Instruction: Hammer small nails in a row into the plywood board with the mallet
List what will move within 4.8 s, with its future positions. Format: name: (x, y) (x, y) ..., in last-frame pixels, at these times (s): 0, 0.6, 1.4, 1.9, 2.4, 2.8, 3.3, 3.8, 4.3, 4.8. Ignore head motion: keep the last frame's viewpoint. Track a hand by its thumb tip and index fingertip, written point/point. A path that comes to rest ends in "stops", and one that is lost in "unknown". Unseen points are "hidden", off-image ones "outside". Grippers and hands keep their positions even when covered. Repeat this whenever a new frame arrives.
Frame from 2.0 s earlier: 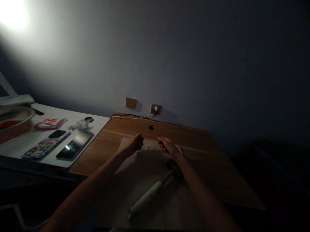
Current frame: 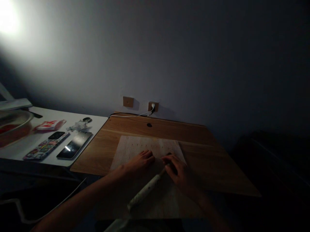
mallet with black head and pale handle: (155, 180) (157, 181) (181, 188) (186, 181) (186, 181) (185, 176) (179, 169) (178, 169) (179, 168) (185, 175)
left hand: (152, 164)/(154, 164) (138, 163)/(141, 160) (142, 154)/(144, 155) (164, 146)/(168, 146) (166, 148)/(170, 147) (167, 148)/(170, 144) (168, 148)/(171, 143) (168, 148)/(171, 142) (168, 148)/(172, 143) (161, 164)/(164, 161)
right hand: (166, 166)/(160, 161) (152, 179)/(149, 179) (178, 183)/(176, 174) (183, 177)/(186, 165) (183, 177)/(186, 167) (182, 172)/(180, 168) (177, 164)/(173, 162) (176, 164)/(174, 164) (177, 165)/(174, 163) (180, 172)/(180, 168)

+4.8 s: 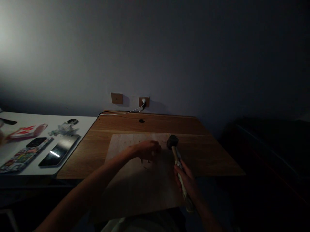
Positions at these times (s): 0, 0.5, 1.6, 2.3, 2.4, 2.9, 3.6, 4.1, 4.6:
mallet with black head and pale handle: (178, 166) (179, 166) (168, 160) (172, 170) (172, 174) (172, 174) (166, 162) (163, 161) (172, 171)
left hand: (155, 158)/(158, 155) (153, 146)/(158, 146) (154, 141)/(158, 135) (146, 163)/(151, 160) (147, 165)/(150, 163) (148, 141)/(151, 141) (148, 142)/(152, 137) (149, 142)/(150, 137) (151, 159)/(155, 160)
right hand: (173, 164)/(174, 160) (173, 164)/(174, 159) (164, 158)/(165, 161) (168, 169)/(167, 165) (168, 172)/(168, 166) (168, 173)/(169, 167) (162, 159)/(162, 160) (159, 159)/(159, 156) (167, 170)/(168, 165)

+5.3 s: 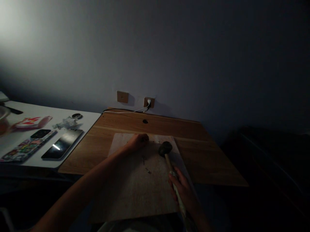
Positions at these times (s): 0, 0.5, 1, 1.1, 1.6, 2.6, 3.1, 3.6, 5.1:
mallet with black head and pale handle: (172, 175) (168, 168) (166, 166) (167, 166) (165, 158) (169, 175) (169, 176) (169, 175) (161, 153)
left hand: (145, 143)/(148, 142) (145, 143)/(148, 143) (145, 143)/(148, 143) (145, 143)/(149, 143) (145, 143)/(150, 135) (140, 159)/(147, 160) (135, 144)/(141, 144) (139, 142)/(145, 141) (140, 143)/(143, 137)
right hand: (169, 173)/(170, 168) (162, 163)/(163, 167) (161, 161)/(162, 164) (161, 162)/(162, 165) (160, 154)/(160, 158) (163, 171)/(163, 169) (164, 172)/(163, 170) (164, 171)/(163, 169) (156, 149)/(156, 153)

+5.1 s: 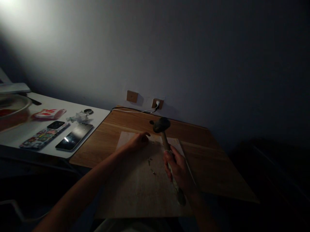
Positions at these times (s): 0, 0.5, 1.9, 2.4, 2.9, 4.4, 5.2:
mallet with black head and pale handle: (169, 156) (160, 163) (171, 177) (166, 171) (155, 163) (170, 177) (156, 161)
left hand: (146, 143)/(150, 137) (147, 144)/(150, 137) (139, 142)/(144, 141) (140, 142)/(145, 137) (140, 143)/(144, 137) (136, 141)/(136, 144) (136, 142)/(140, 136)
right hand: (165, 151)/(164, 155) (156, 157)/(156, 161) (166, 172)/(164, 168) (161, 165)/(159, 165) (150, 158)/(149, 160) (164, 172)/(163, 168) (151, 156)/(151, 161)

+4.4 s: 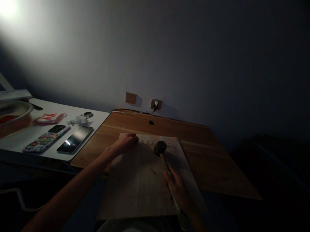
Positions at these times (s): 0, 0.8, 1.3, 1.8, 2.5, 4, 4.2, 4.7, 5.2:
mallet with black head and pale handle: (170, 177) (154, 161) (166, 170) (172, 177) (172, 178) (140, 159) (141, 159) (167, 180) (162, 178)
small nail: hidden hidden hidden hidden (133, 141) (127, 140) (127, 140) (213, 148) (213, 148)
left hand: (135, 142)/(136, 145) (136, 143)/(140, 136) (140, 147)/(141, 143) (153, 175)/(154, 177) (131, 142)/(134, 142) (130, 143)/(133, 134) (130, 143)/(133, 135) (125, 151)/(128, 144) (114, 168)/(118, 158)
right hand: (164, 171)/(163, 167) (150, 156)/(150, 161) (162, 165)/(160, 168) (167, 171)/(165, 165) (166, 173)/(165, 169) (138, 154)/(138, 152) (140, 154)/(140, 153) (165, 172)/(163, 169) (159, 182)/(164, 170)

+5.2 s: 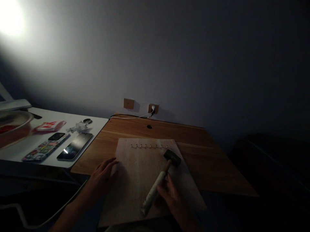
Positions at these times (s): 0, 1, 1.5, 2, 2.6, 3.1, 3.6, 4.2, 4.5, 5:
mallet with black head and pale handle: (161, 177) (228, 174) (228, 174) (228, 174) (228, 174) (228, 174) (228, 174) (167, 176) stops
plywood board: (147, 175) (184, 167) (199, 165) (202, 166) (195, 169) (155, 172) (154, 175) stops
small nail: (132, 146) (132, 146) (132, 146) (132, 146) (132, 146) (132, 146) (132, 146) (137, 142) hidden hidden
left hand: (114, 172)/(118, 163) (159, 174)/(164, 168) (175, 171)/(180, 164) (181, 175)/(184, 166) (170, 170)/(173, 167) (124, 166)/(129, 163) (133, 148)/(136, 143) (134, 144)/(139, 144) (140, 142)/(140, 143) (140, 142)/(140, 142)
right hand: (159, 184)/(163, 172) (215, 182)/(212, 177) (238, 185)/(238, 180) (246, 186)/(247, 184) (245, 190)/(243, 187) (204, 192)/(198, 185) (181, 168)/(175, 156) (184, 166)/(180, 157) (177, 147)/(176, 146) (174, 139)/(175, 141)

